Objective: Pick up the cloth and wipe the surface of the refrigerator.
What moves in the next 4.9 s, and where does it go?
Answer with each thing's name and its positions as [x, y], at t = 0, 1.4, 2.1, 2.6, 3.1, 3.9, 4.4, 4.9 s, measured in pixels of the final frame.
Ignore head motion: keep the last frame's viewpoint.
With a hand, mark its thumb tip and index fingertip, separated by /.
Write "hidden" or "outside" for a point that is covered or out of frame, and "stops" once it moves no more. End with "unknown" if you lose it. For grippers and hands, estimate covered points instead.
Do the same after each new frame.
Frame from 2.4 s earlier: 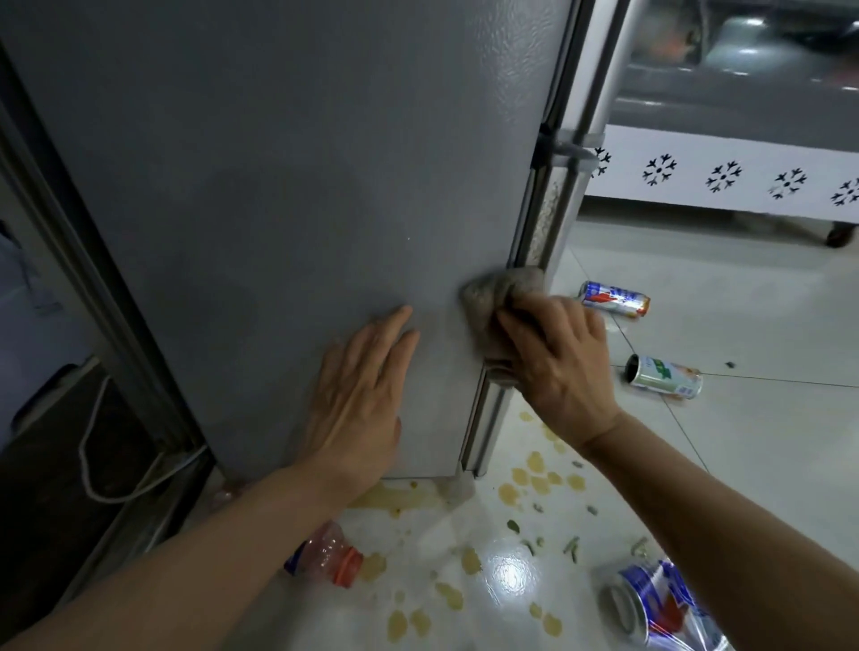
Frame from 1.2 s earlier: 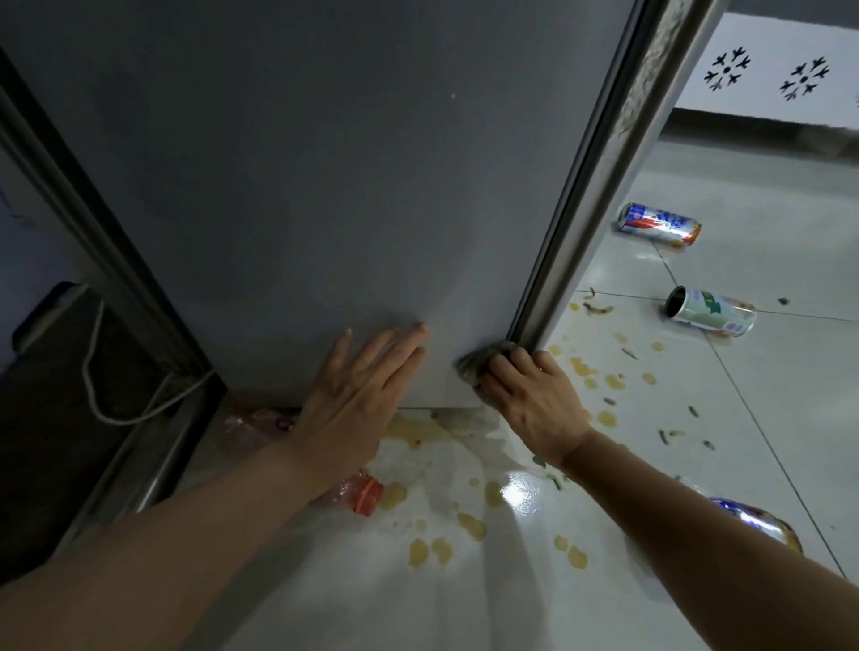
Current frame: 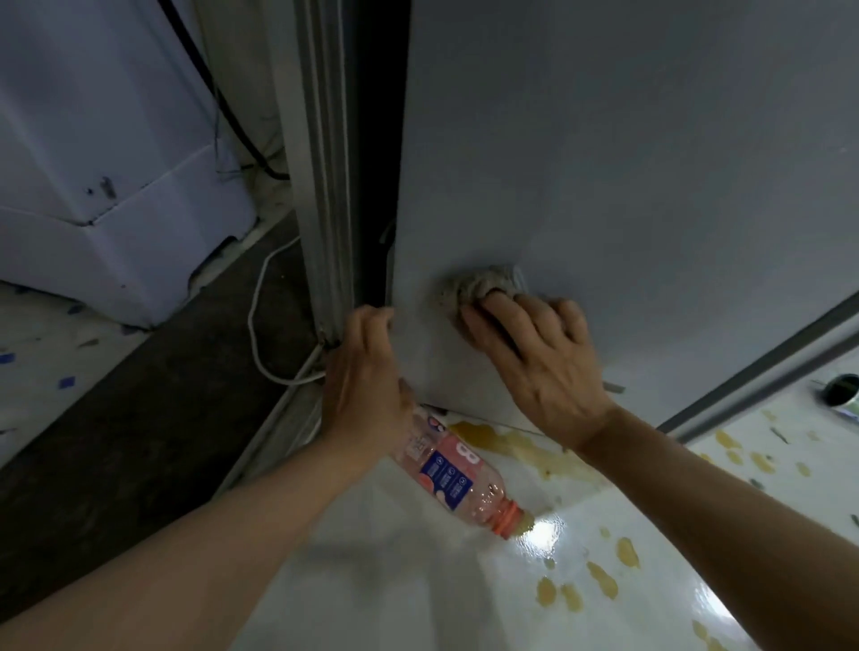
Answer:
grey cleaning cloth: [478, 295] [423, 351] [399, 348] [419, 348] [471, 352] [533, 429] [586, 439] [619, 455]
plastic bottle with pink label: [450, 470] [434, 493] [410, 498] [420, 493] [450, 476] stops
left hand: [406, 385]/[394, 312] [394, 423]/[396, 387] [376, 380]/[367, 341] [381, 384]/[386, 350] [401, 394]/[397, 351] [495, 433]/[490, 395] [549, 441]/[536, 399] [581, 449]/[583, 409]
right hand: [511, 323]/[479, 293] [455, 383]/[425, 360] [429, 384]/[399, 360] [453, 381]/[421, 359] [516, 388]/[480, 361] [611, 462]/[530, 450] [656, 482]/[598, 469] [665, 490]/[640, 493]

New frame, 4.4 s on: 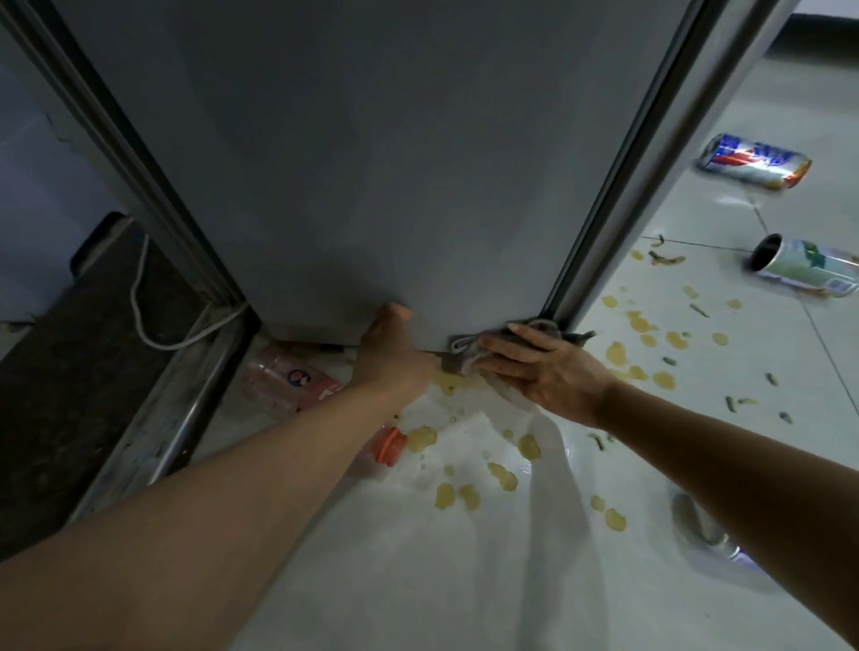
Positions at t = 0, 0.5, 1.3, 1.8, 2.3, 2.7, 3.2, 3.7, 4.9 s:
grey cleaning cloth: [483, 348] [509, 357] [715, 197] hidden hidden hidden hidden outside [611, 261]
left hand: [420, 354]/[410, 316] [453, 356]/[457, 317] [537, 252]/[545, 174] unknown
right hand: [553, 376]/[497, 375] [549, 380]/[538, 389] [675, 263]/[728, 199] unknown

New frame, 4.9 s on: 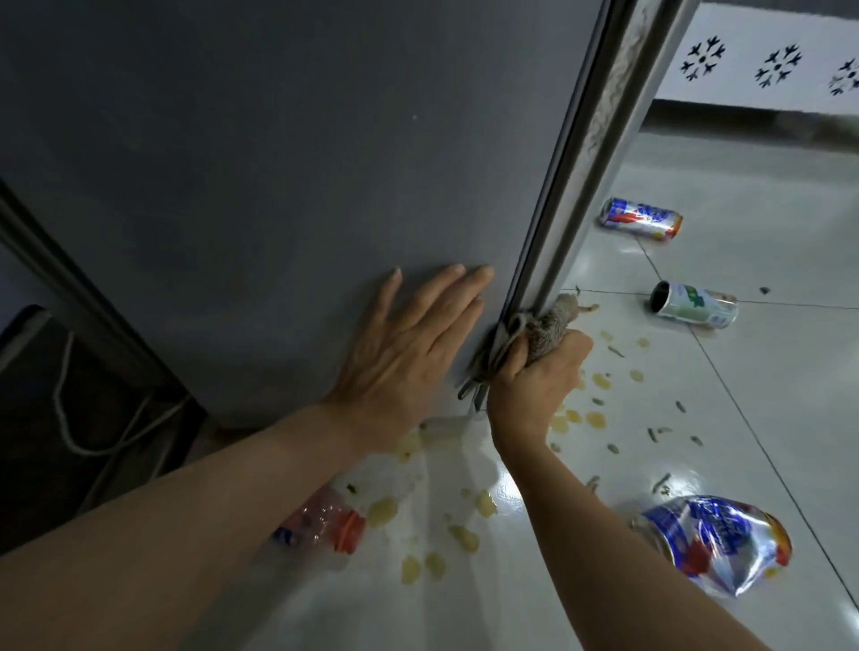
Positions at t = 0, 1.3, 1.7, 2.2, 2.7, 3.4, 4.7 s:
grey cleaning cloth: [533, 333] [508, 411] [575, 427] hidden hidden hidden hidden
left hand: [435, 335]/[474, 292] [426, 414]/[469, 371] [435, 450]/[489, 387] unknown
right hand: [530, 335]/[542, 339] [511, 419]/[528, 409] [574, 418]/[594, 408] unknown

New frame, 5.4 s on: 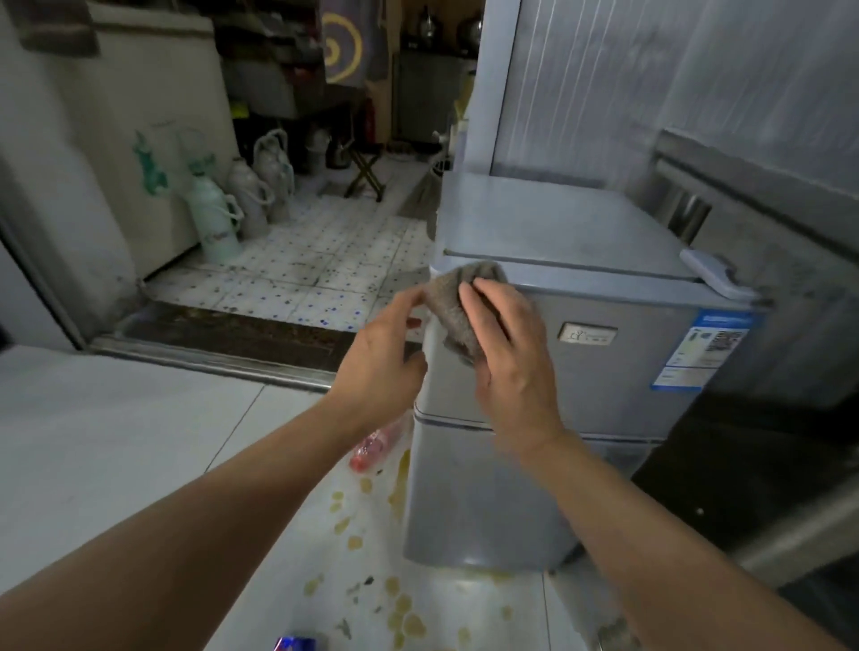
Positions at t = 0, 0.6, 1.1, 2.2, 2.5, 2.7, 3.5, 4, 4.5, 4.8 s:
grey cleaning cloth: [460, 303] [441, 380] [465, 299] [518, 313] [665, 331] [713, 332] [720, 350] [588, 339] [694, 368] [583, 390]
left hand: [414, 353]/[434, 287] [412, 373]/[401, 333] [420, 323]/[427, 285] [467, 348]/[490, 273] [506, 348]/[549, 277] [523, 346]/[566, 278] [525, 367]/[569, 297] [499, 384]/[538, 316] [514, 405]/[554, 344] [521, 416]/[561, 360]
right hand: [480, 327]/[469, 286] [443, 403]/[415, 377] [489, 310]/[473, 274] [532, 330]/[540, 283] [659, 348]/[703, 309] [692, 347]/[757, 319] [689, 358]/[767, 343] [562, 355]/[587, 317] [665, 383]/[717, 358] [548, 408]/[591, 379]

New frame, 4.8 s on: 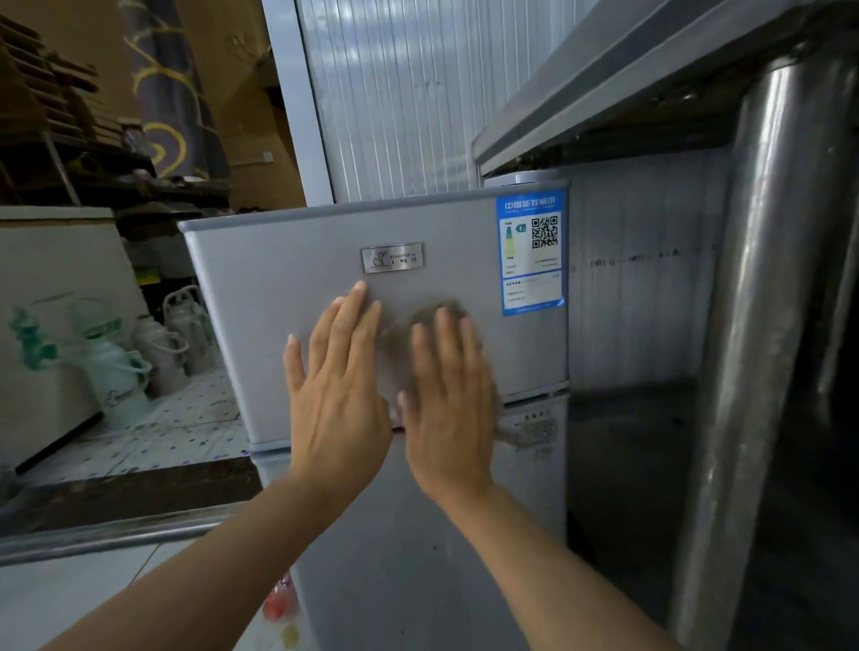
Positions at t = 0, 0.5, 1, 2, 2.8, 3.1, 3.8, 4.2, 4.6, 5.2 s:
grey cleaning cloth: [427, 342] [553, 311] [528, 298] [311, 354] [320, 527] [291, 468] [376, 448] [447, 418] [476, 505] [544, 417]
left hand: [358, 394]/[372, 302] [384, 420]/[399, 330] [329, 454]/[342, 364] [265, 505]/[237, 422] [265, 597]/[251, 533] [258, 579]/[267, 520] [297, 556]/[272, 484] [367, 565]/[338, 476] [388, 580]/[385, 481] [418, 566]/[435, 475]
right hand: [403, 383]/[423, 320] [537, 329]/[577, 288] [494, 323]/[545, 278] [331, 375]/[296, 329] [315, 556]/[277, 539] [301, 478]/[253, 470] [401, 462]/[351, 446] [465, 441]/[431, 407] [496, 537]/[465, 494] [514, 437]/[566, 402]

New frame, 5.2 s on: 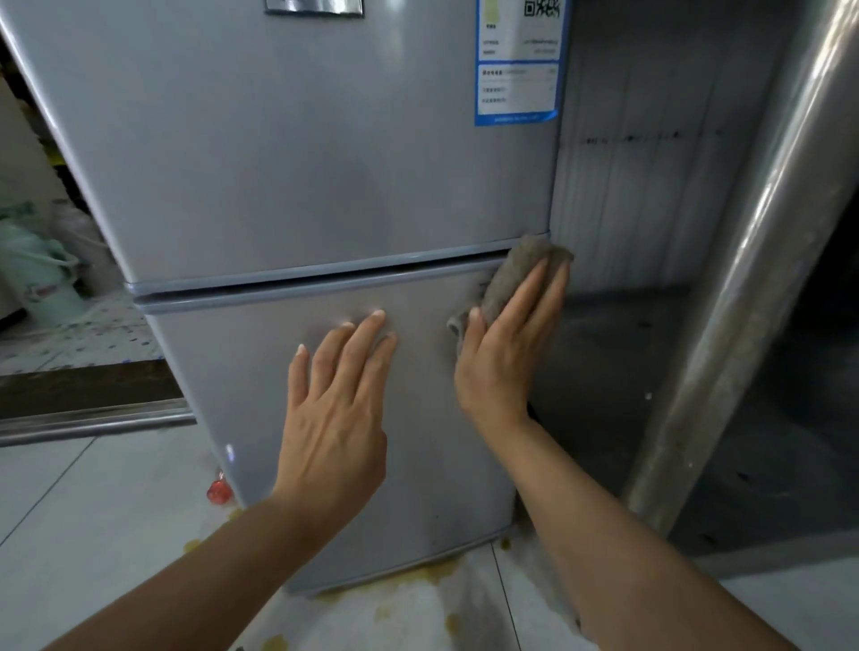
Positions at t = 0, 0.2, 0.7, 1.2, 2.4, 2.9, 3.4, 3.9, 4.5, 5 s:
grey cleaning cloth: [514, 282] [533, 293] [504, 424] [426, 467] [295, 479] [283, 516] [272, 506] [330, 556] [367, 529] [429, 539]
left hand: [356, 440]/[380, 344] [377, 435]/[407, 347] [357, 486]/[398, 406] [308, 535]/[357, 463] [254, 541]/[211, 469] [246, 581]/[244, 536] [236, 595]/[243, 560] [244, 602]/[255, 559] [269, 597]/[275, 550] [319, 581]/[284, 549]
right hand: [476, 304]/[541, 267] [512, 293]/[560, 276] [496, 418]/[544, 410] [426, 495]/[410, 465] [330, 479]/[264, 479] [272, 544]/[252, 521] [269, 530]/[229, 513] [316, 593]/[272, 589] [382, 533]/[337, 535] [446, 548]/[395, 557]

